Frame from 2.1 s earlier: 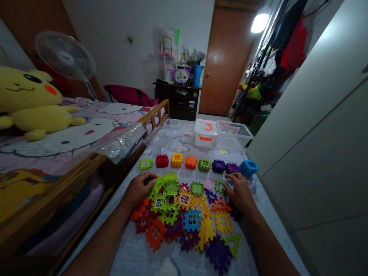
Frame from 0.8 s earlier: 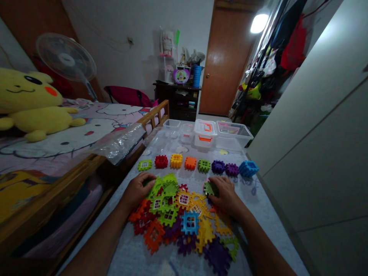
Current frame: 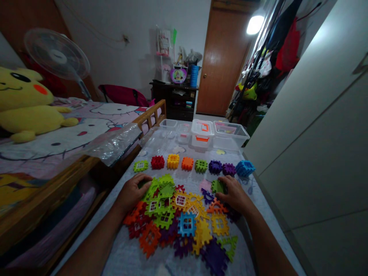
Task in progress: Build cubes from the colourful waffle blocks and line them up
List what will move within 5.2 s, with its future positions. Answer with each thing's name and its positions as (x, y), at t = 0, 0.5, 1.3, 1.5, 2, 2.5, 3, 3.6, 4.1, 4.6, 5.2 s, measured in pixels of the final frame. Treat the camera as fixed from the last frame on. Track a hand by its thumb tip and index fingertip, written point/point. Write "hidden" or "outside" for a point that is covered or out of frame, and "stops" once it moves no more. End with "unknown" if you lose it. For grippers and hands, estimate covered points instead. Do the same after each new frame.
green square waffle tile: (217, 186) (217, 187) (201, 163) stops
purple waffle tile: (234, 215) (234, 215) (234, 215) (234, 215) (234, 215) (228, 203) (231, 186) (223, 192) stops
dark indigo square waffle tile: (214, 256) (214, 256) (214, 256) (214, 256) (214, 256) (214, 256) (214, 256) (214, 256) (214, 255) (222, 229) (223, 214)
right hand: (219, 193)/(217, 180) (218, 194)/(216, 181) (202, 168)/(202, 158) (202, 168)/(202, 160) (220, 185)/(215, 176) (227, 209)/(224, 200) (228, 185)/(229, 184) (229, 188)/(226, 186) (215, 273)/(217, 237) (223, 242)/(214, 219) (221, 216)/(223, 203)

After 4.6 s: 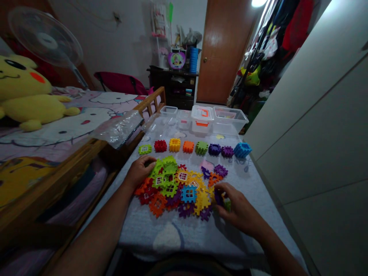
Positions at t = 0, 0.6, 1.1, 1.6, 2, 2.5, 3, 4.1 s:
purple waffle tile: (221, 171) (221, 171) (221, 171) (221, 171) (221, 171) (221, 168) (226, 166) (227, 149)
dark indigo square waffle tile: (219, 198) (221, 187) (221, 163) (215, 147) stops
right hand: (219, 206)/(212, 190) (219, 189)/(221, 179) (221, 169)/(219, 156) (217, 151)/(214, 143) (220, 154)/(219, 144) (221, 173)/(221, 164) (228, 171)/(225, 161) (237, 151)/(231, 140)

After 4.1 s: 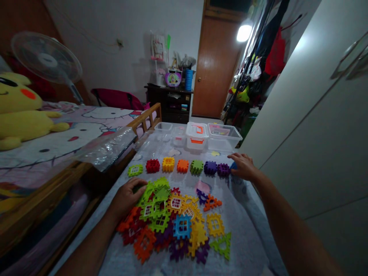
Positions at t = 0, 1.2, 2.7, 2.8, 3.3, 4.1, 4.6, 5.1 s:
blue window waffle tile: (182, 226) (182, 218) (199, 197) (199, 197) (242, 166) (240, 165) stops
right hand: (233, 169)/(227, 158) (186, 229)/(181, 213) (201, 206)/(196, 191) (201, 205)/(196, 192) (245, 173)/(239, 162) (244, 170)/(237, 160) (244, 169)/(238, 155) (186, 211)/(178, 195)

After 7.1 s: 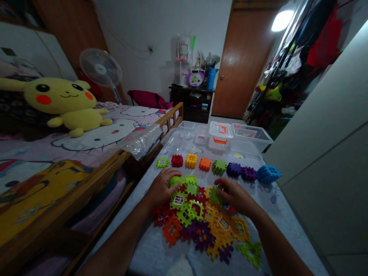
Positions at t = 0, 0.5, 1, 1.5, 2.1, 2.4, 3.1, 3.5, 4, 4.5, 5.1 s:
green solid waffle tile: (191, 189) (194, 186) (201, 189) (205, 190) (207, 186) (206, 185) (207, 186) (204, 189) (203, 190) (219, 166) (219, 164)
left hand: (180, 183)/(182, 178) (190, 196)/(196, 184) (196, 182)/(201, 176) (198, 184)/(202, 178) (201, 183)/(203, 179) (199, 185)/(201, 179) (201, 177)/(204, 180) (203, 183)/(206, 184) (204, 184)/(207, 184) (184, 171)/(184, 168) (168, 171)/(169, 171)
right hand: (219, 192)/(214, 186) (218, 203)/(211, 185) (209, 198)/(208, 183) (208, 198)/(206, 183) (204, 196)/(209, 178) (204, 195)/(208, 177) (205, 195)/(209, 178) (206, 200)/(203, 182) (203, 198)/(200, 179) (217, 175)/(217, 164) (220, 169)/(220, 161)

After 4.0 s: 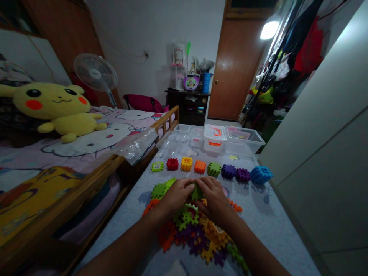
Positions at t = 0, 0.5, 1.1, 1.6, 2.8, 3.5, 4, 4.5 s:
green solid waffle tile: (197, 192) (213, 168) stops
yellow waffle tile with white window: (207, 197) (207, 197) (207, 197) (207, 197) (219, 190) (217, 192) (228, 191) (228, 193)
left hand: (198, 186)/(202, 186) (178, 174)/(179, 171) (163, 175)/(164, 174) (165, 177)/(166, 177) (166, 181)/(168, 180) stops
right hand: (197, 201)/(194, 182) (212, 177)/(211, 166) (215, 171)/(215, 163) (221, 175)/(220, 161) (222, 185)/(219, 184) (218, 188)/(218, 186) (230, 185)/(228, 183) (230, 197)/(226, 185)

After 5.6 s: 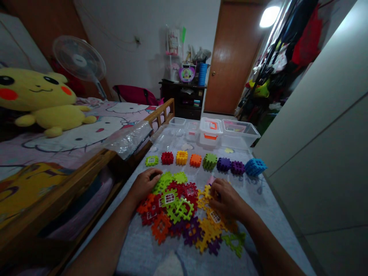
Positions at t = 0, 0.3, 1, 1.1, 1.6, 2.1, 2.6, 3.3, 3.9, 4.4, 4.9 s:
yellow waffle tile with white window: hidden hidden (225, 184) (223, 185) (223, 185) (223, 180) (182, 156) stops
yellow square waffle tile: (208, 192) (209, 192) (224, 183) (223, 183) (223, 184) (223, 179) (182, 155) stops
left hand: (162, 176)/(163, 175) (162, 176)/(163, 175) (162, 176)/(163, 175) (162, 176)/(163, 175) (162, 176)/(163, 175) (162, 176)/(163, 175) (161, 175)/(163, 175) (162, 177)/(164, 176) (163, 179)/(165, 175) (165, 179)/(167, 176) (172, 183)/(173, 174)
right hand: (214, 198)/(214, 197) (213, 202)/(210, 189) (225, 187)/(224, 176) (224, 190)/(222, 179) (223, 191)/(221, 178) (220, 185)/(221, 175) (183, 163)/(184, 153) (187, 161)/(187, 148) (215, 188)/(211, 185) stops

